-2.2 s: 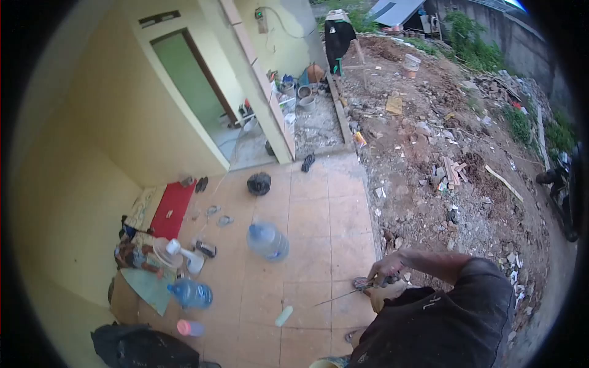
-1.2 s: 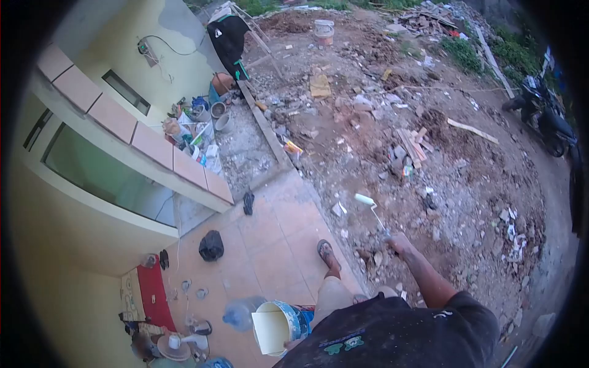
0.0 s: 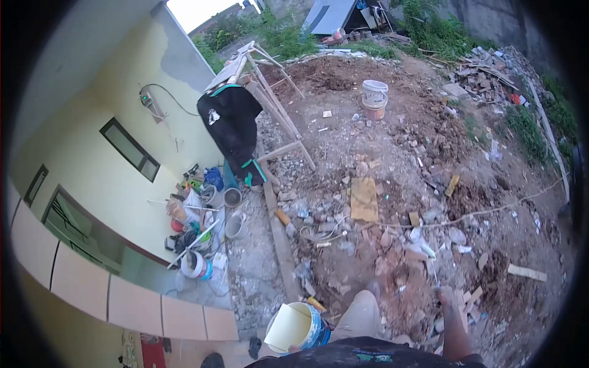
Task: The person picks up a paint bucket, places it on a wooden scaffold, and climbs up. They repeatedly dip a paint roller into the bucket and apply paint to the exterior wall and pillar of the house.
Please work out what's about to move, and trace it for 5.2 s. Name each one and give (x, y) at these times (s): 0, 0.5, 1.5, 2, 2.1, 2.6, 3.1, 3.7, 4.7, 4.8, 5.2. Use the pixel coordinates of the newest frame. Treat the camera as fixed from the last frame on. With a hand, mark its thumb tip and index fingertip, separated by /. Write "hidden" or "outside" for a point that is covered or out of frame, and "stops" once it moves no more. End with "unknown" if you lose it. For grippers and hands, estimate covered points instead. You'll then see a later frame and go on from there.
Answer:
blue paint bucket: (298, 328) (317, 253) (322, 138) (295, 75) (283, 61) (231, 37) (202, 63) (206, 61) (212, 59) stops
long-handled white paint roller: (434, 268) (410, 155) (346, 77) (333, 70) (330, 69) (318, 64) (312, 64) (304, 65) (305, 51) (303, 51) (285, 47)
paint-covered flat board: (287, 328) (308, 234) (315, 114) (293, 51) (286, 38) (224, 19) (198, 41) (199, 42) hidden hidden hidden
left hand: (307, 303)/(309, 301) (337, 251)/(332, 251) (327, 121)/(318, 121) (288, 56)/(288, 59) (279, 41)/(278, 45) (223, 14)/(221, 16) (197, 41)/(195, 47) (199, 36)/(192, 40) (272, 59)/(270, 61) (269, 60)/(266, 63) (262, 56)/(259, 58)
right hand: (435, 290)/(435, 292) (420, 172)/(420, 175) (357, 82)/(358, 83) (342, 74)/(343, 74) (340, 73)/(341, 73) (328, 67)/(329, 67) (322, 66)/(323, 66) (315, 67)/(316, 67) (312, 53)/(313, 53) (311, 53)/(311, 53) (294, 48)/(294, 49)

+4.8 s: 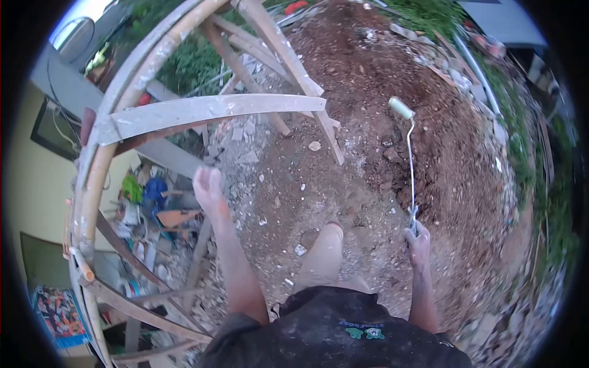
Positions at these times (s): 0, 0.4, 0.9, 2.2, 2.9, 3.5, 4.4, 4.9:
long-handled white paint roller: (411, 166) (383, 41) outside outside outside outside (195, 1) (193, 5)
left hand: (212, 173)/(201, 169) (210, 99)/(194, 113) (213, 109)/(203, 127) (392, 110)/(394, 111) (314, 69)/(312, 77) (153, 35)/(146, 47) (160, 19)/(141, 32) (172, 18)/(151, 41)
right hand: (407, 229)/(407, 231) (403, 88)/(401, 87) outside outside outside outside outside outside

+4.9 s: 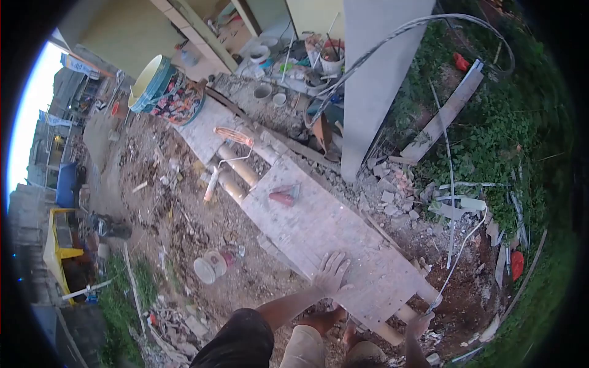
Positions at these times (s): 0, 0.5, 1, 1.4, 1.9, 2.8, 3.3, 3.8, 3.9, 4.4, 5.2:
long-handled white paint roller: (461, 248) (459, 258) (481, 260) (503, 232) (547, 154) hidden hidden hidden hidden hidden hidden
left hand: (352, 285)/(348, 260) (350, 283)/(348, 261) (343, 276)/(350, 256) unknown
right hand: (424, 314)/(428, 314) (426, 318)/(431, 318) (434, 306)/(440, 306) (460, 288)/(464, 289) (512, 227)/(514, 228) (568, 238)/(562, 232) unknown

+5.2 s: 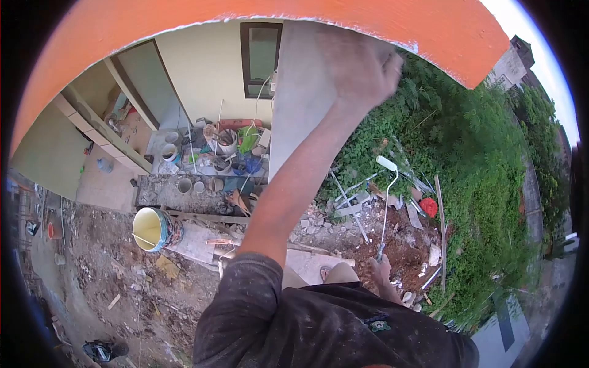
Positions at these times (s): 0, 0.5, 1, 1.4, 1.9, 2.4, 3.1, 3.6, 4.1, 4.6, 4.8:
blue paint bucket: (156, 230) (156, 230) (156, 230) (156, 230) (156, 230) (156, 230) (156, 230) (156, 230) (156, 230) (161, 235) (168, 237)
long-handled white paint roller: (386, 210) (384, 217) (379, 220) (374, 236) (359, 230) (337, 234) (307, 228) (261, 226) (228, 215) (196, 204) (197, 204)
paint-covered flat board: (144, 239) (144, 239) (144, 239) (144, 239) (144, 239) (144, 239) (144, 239) (144, 239) (144, 239) (149, 243) (156, 245)
left hand: (402, 65)/(372, 23) (314, 159)/(295, 151) (307, 140)/(278, 140) (274, 194)/(282, 190) (282, 201)/(275, 201) (249, 295)/(245, 300) (235, 300)/(236, 308) (186, 267)/(185, 276) (160, 242)/(168, 247) (173, 243)/(176, 243) (181, 238)/(182, 235)
right hand: (371, 259)/(375, 260) (372, 266)/(375, 269) (374, 273)/(378, 273) (375, 285)/(380, 286) (364, 278)/(369, 277) (356, 268)/(359, 266) (337, 248)/(339, 243) (293, 246)/(295, 242) (252, 240)/(256, 237) (212, 224)/(216, 222) (213, 224)/(217, 223)

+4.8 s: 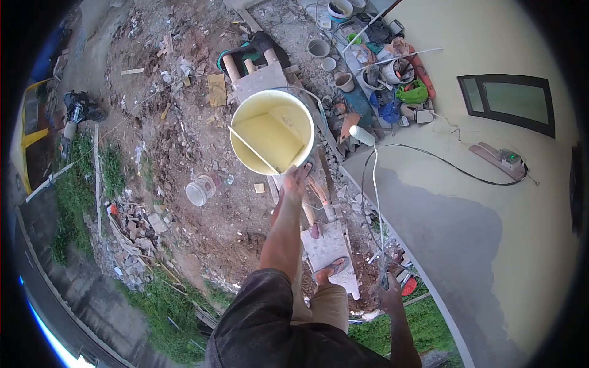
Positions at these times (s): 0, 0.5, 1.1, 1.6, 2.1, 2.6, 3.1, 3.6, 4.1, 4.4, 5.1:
blue paint bucket: (271, 132) (277, 142) (277, 142) (277, 142) (284, 142) (284, 142) (282, 142) stops
long-handled white paint roller: (378, 204) (379, 206) (368, 208) (307, 200) (295, 159) (291, 159) (295, 156) (293, 154) (294, 161) (290, 153) (291, 156)
paint-covered flat board: (254, 151) (262, 164) (272, 145) (268, 127) (276, 128) (279, 132) (275, 131) stops
left hand: (293, 164)/(296, 160) (271, 169)/(270, 155) (268, 143)/(268, 144) (246, 136)/(243, 127) (255, 143)/(254, 140) (255, 147)/(253, 143) (252, 145)/(252, 142) (251, 145)/(252, 142) stops
right hand: (376, 284)/(379, 282) (374, 291)/(377, 288) (375, 302)/(383, 291) (363, 278)/(365, 257) (304, 184)/(307, 185) (294, 180)/(299, 179) (301, 194)/(312, 196) (308, 205)/(314, 200) (318, 221)/(324, 207) (315, 211)/(321, 207) (320, 224)/(325, 208)

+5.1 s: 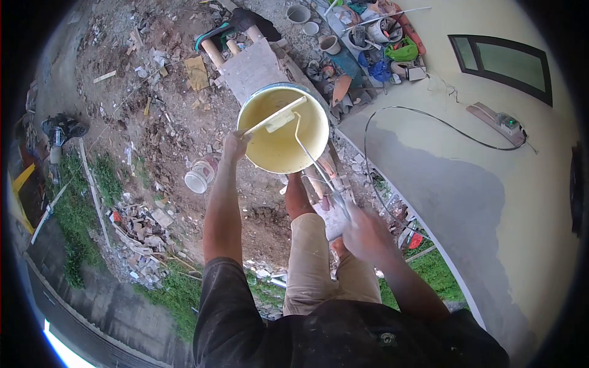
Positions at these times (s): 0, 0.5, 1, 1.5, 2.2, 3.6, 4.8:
blue paint bucket: (283, 128) (283, 128) (282, 128) (282, 129) (283, 127) (287, 130) (314, 146)
long-handled white paint roller: (308, 154) (317, 163) (319, 153) (308, 149) (310, 150) (320, 168) (430, 297)
left hand: (251, 134)/(251, 130) (252, 135)/(251, 131) (250, 134)/(250, 131) (251, 136)/(251, 132) (249, 133)/(248, 130) (247, 138)/(232, 124) (380, 169)/(378, 157)
right hand: (347, 221)/(349, 203) (361, 242)/(362, 218) (360, 222)/(358, 204) (335, 198)/(336, 185) (340, 210)/(339, 194) (351, 234)/(349, 214) (378, 340)/(379, 337)

